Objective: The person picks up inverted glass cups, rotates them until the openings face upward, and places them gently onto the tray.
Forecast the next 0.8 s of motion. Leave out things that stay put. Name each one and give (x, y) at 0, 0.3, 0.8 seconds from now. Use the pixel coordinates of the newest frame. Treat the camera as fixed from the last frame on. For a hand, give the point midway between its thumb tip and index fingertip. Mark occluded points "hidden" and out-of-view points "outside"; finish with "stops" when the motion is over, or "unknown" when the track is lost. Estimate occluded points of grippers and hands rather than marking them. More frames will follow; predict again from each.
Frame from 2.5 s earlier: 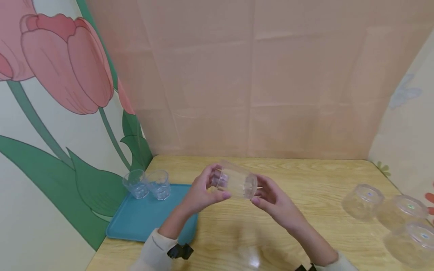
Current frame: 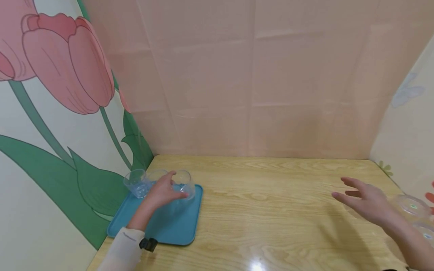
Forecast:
right hand: (347, 186) (355, 187) (364, 187)

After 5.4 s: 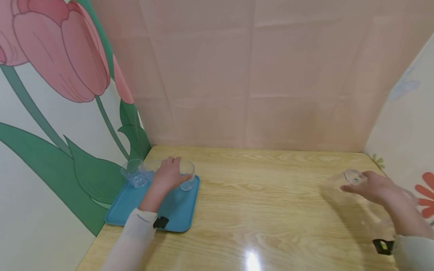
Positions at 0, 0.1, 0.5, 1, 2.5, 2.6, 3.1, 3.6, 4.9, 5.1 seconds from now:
clear faceted glass cup: (346, 184) (345, 183) (337, 176) (322, 168) (275, 169) (273, 169) (265, 172) (259, 174) (250, 176) (250, 175)
left hand: (193, 166) (194, 166) (201, 163) (211, 162) (236, 169) (237, 169) (244, 171) (248, 173) stops
right hand: (363, 180) (362, 178) (353, 174) (338, 169) (290, 173) (288, 173) (280, 175) (273, 176) (264, 178) (264, 177)

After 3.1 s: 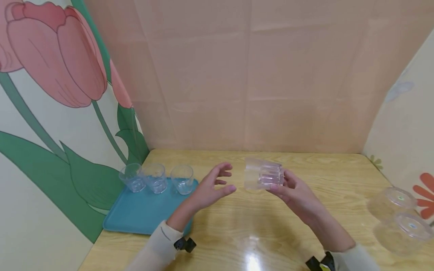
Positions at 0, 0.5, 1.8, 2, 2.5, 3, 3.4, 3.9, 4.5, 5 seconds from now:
clear faceted glass cup: (263, 175) (257, 177) (249, 179) (248, 179) (246, 179) (236, 178) (225, 179) (210, 180) (194, 182) (180, 185)
left hand: (242, 175) (246, 176) (248, 178) (247, 177) (245, 178) (236, 178) (227, 177) (215, 178) (200, 179) (188, 182)
right hand: (278, 178) (272, 179) (263, 181) (262, 180) (262, 182) (272, 179) (289, 177) (307, 178) (324, 181) (341, 185)

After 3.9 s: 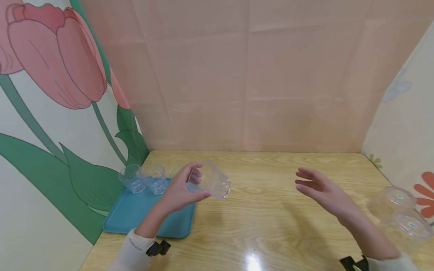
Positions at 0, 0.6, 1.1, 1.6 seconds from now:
clear faceted glass cup: (210, 181) (194, 183) (180, 186) (169, 189)
left hand: (215, 178) (200, 180) (188, 183) (176, 185)
right hand: (307, 178) (324, 181) (340, 184) (359, 188)

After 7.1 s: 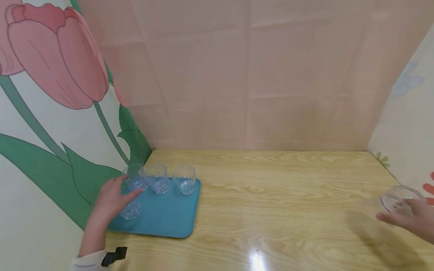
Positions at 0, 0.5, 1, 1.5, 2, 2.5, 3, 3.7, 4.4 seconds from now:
large clear faceted glass cup: (387, 212) (364, 198) (342, 187) (320, 175) (291, 174) (273, 172) (263, 172) (253, 175) (251, 177)
left hand: (142, 183) (159, 174) (173, 170) (197, 170) (220, 171) (239, 172) (250, 172) (253, 176) (251, 177)
right hand: (398, 210) (382, 200) unknown

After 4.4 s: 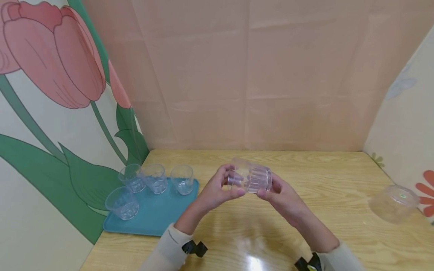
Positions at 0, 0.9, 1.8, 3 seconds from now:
large clear faceted glass cup: (250, 177) (236, 179) (208, 186) (175, 199)
left hand: (249, 177) (238, 178) (215, 185) (184, 196)
right hand: (264, 181) (275, 183) (310, 181) (361, 182)

